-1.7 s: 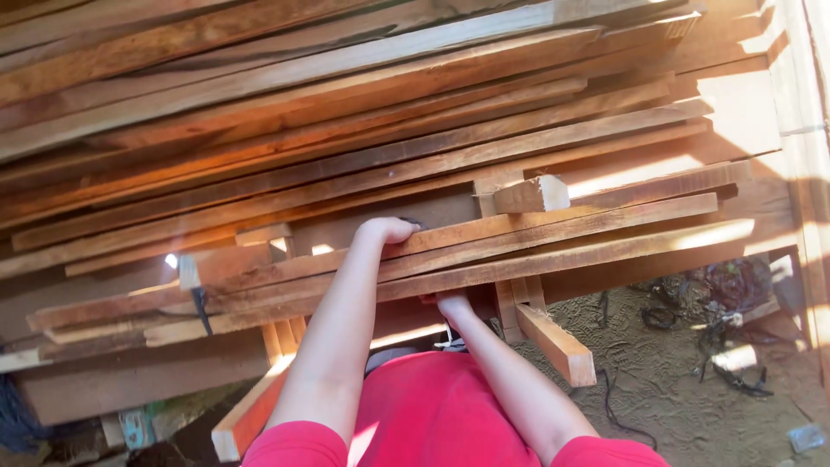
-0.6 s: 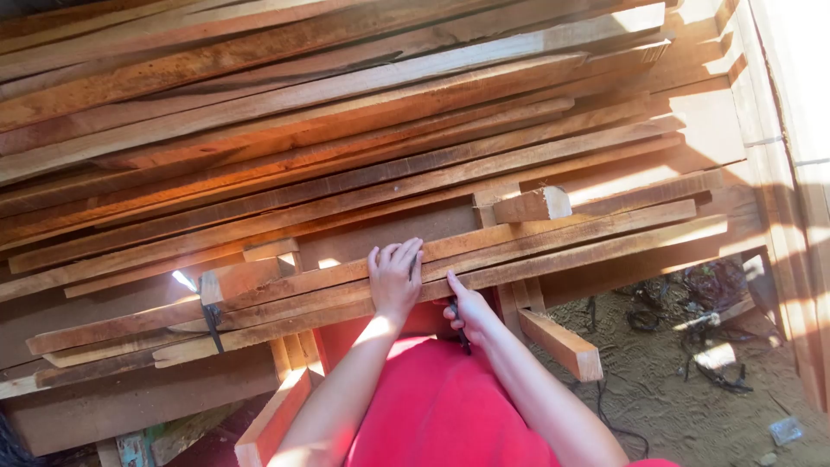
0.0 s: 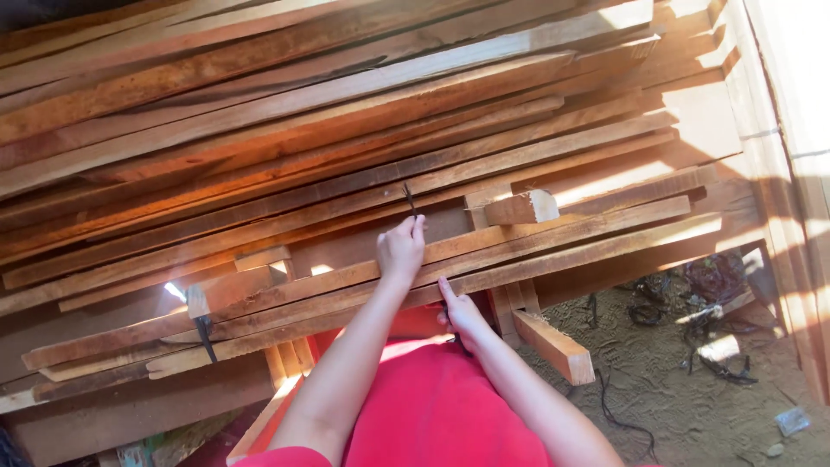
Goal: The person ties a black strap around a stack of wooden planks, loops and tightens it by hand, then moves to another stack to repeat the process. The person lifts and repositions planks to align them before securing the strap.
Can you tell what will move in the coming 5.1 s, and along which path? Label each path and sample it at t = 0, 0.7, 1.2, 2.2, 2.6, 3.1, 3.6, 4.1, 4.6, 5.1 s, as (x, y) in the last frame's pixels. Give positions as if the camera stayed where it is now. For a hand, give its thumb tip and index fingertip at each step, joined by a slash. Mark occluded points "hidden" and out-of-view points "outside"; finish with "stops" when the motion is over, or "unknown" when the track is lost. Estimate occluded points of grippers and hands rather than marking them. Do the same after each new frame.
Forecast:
black strap: (411, 208) (425, 212) (424, 227) (437, 278) (440, 278) (442, 288) (441, 287) (434, 263) (427, 261) (423, 253)
left hand: (422, 220)/(422, 231) (429, 228)/(425, 239) (434, 239)/(428, 255) (440, 268)/(443, 255) (442, 268)/(444, 251) (444, 270)/(445, 255) (442, 271)/(444, 256) (419, 259)/(430, 268) (425, 250)/(430, 265) (421, 244)/(429, 256)
right hand: (440, 277)/(442, 307) (436, 277)/(440, 302) (438, 278)/(441, 307) (442, 296)/(444, 319) (440, 294)/(443, 318) (444, 296)/(444, 316) (448, 310)/(448, 324) (426, 207)/(417, 223) (447, 209)/(440, 200) (433, 271)/(429, 271)

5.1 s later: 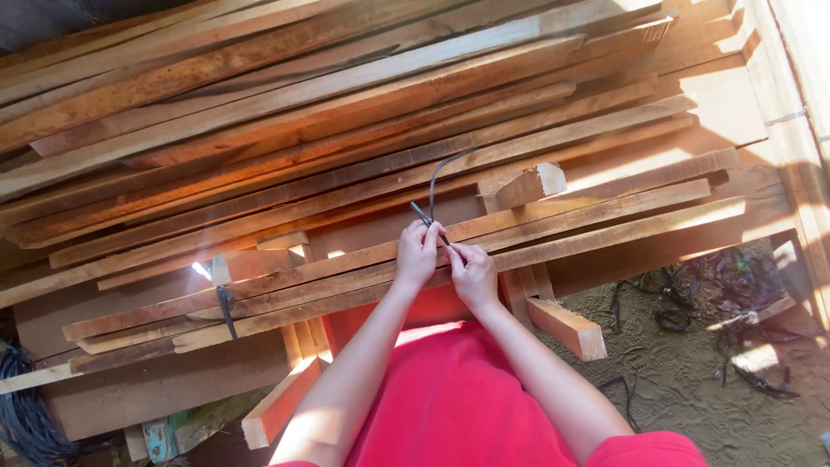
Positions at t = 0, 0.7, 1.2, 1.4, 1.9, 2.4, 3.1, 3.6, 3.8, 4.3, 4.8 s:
black strap: (440, 233) (434, 228) (434, 212) (427, 211) (442, 224) (443, 230) (437, 229) (438, 230) (441, 226) (451, 221) (447, 236)
left hand: (438, 225)/(445, 237) (438, 239)/(441, 244) (456, 232)/(457, 234) (459, 232)/(461, 231) (446, 226)/(451, 226) (443, 231)/(441, 239) (442, 232)/(440, 235) (441, 219)/(442, 230) (443, 215)/(445, 229) (452, 200)/(457, 214) (440, 197)/(446, 206)
right hand: (448, 251)/(445, 251) (448, 232)/(444, 231) (443, 239)/(441, 251) (445, 241)/(442, 248) (447, 232)/(440, 238) (450, 223)/(444, 232) (449, 244)/(443, 242) (447, 236)/(443, 230) (452, 233)/(451, 222) (459, 217)/(448, 226) (451, 248)/(450, 254)

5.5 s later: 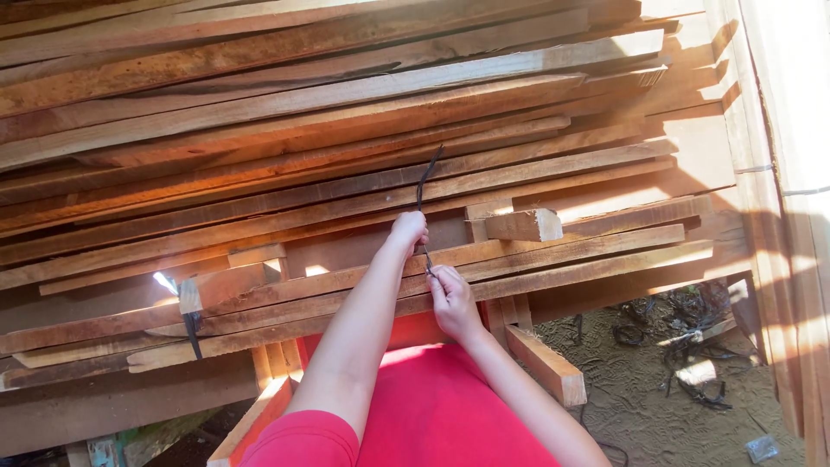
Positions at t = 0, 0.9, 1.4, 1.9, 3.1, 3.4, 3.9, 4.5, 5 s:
black strap: (427, 258) (430, 254) (431, 257) (437, 251) (431, 240) (431, 240) (434, 254) (435, 244) (424, 230)
left hand: (426, 220)/(426, 222) (423, 221)/(428, 224) (420, 219)/(423, 222) (436, 238)/(435, 245) (426, 231)/(431, 238) (425, 233)/(429, 237) (426, 232)/(430, 240) (428, 232)/(431, 235) (412, 218)/(416, 220)
right hand: (432, 275)/(428, 291) (446, 258)/(436, 277) (436, 262)/(436, 269) (437, 265)/(438, 272) (439, 245)/(430, 263) (429, 222)/(424, 227) (432, 273)/(434, 253) (432, 253)/(427, 255) (429, 235)/(427, 229)

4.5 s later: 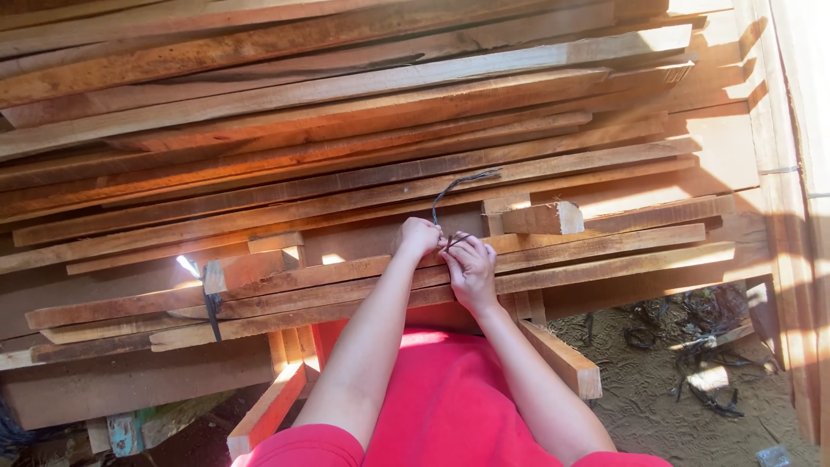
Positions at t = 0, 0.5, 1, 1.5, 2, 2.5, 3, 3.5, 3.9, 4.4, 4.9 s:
black strap: (445, 244) (434, 229) (434, 223) (438, 233) (443, 234) (445, 237) (444, 236) (443, 237) (445, 238) (446, 254) (442, 242)
left hand: (437, 231)/(440, 235) (422, 217)/(426, 219) (431, 196)/(441, 198) (426, 239)/(429, 238) (439, 237)/(440, 230) (438, 236)/(439, 234) (437, 234)/(437, 234) (436, 234)/(437, 234) (438, 236)/(439, 237) (426, 233)/(425, 232) (436, 219)/(429, 214)
right hand: (442, 252)/(437, 255) (439, 234)/(437, 229) (433, 236)/(432, 232) (438, 234)/(434, 235) (441, 231)/(439, 232) (445, 236)/(438, 232) (446, 237)/(447, 239) (436, 246)/(447, 245) (452, 237)/(456, 239) (464, 264)/(464, 264) (449, 238)/(448, 244)

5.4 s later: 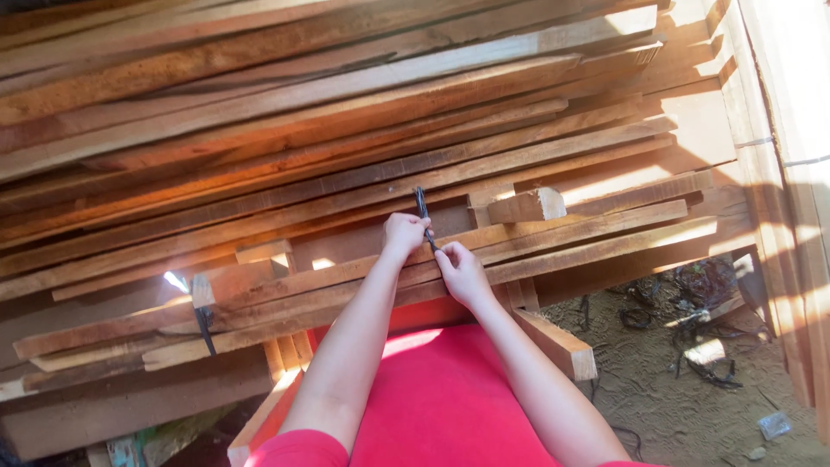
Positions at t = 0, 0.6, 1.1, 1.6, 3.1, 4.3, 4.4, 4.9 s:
bundle of wooden planks: (370, 283) (370, 283) (370, 288) (358, 295) (361, 322) (384, 326) (379, 324) (376, 324)
left hand: (433, 222)/(431, 230) (426, 222)/(426, 233) (351, 285)/(324, 267) (352, 292)/(331, 273) (337, 340)/(339, 336) (366, 354)/(372, 351) (367, 358)/(374, 351) (366, 349)/(377, 339)
right hand: (440, 255)/(439, 258) (443, 265)/(445, 264) (413, 290)/(425, 245) (420, 300)/(421, 244) (397, 322)/(392, 291) (388, 325)/(403, 295) (391, 329)/(401, 295) (380, 330)/(385, 291)

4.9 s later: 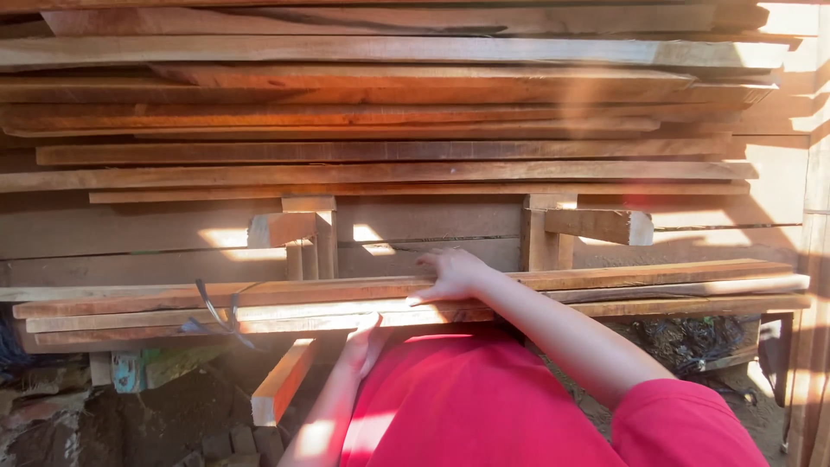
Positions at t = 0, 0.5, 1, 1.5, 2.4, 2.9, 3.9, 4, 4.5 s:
bundle of wooden planks: (405, 301) (405, 268) (395, 265) (399, 261) (402, 262) (403, 262) (400, 262) stops
left hand: (381, 321)/(393, 313) (358, 289)/(369, 290) (331, 251)/(364, 272) (330, 247)/(349, 273) (320, 268)/(338, 279) (319, 261)/(348, 263) (310, 265)/(326, 277) stops
right hand: (412, 309)/(419, 269) (434, 298)/(428, 252) (409, 260)/(444, 247) (444, 303)/(434, 226) (458, 298)/(447, 231) (456, 305)/(446, 230) (472, 246)/(482, 233) (481, 224)/(483, 229) (486, 230)/(488, 233)

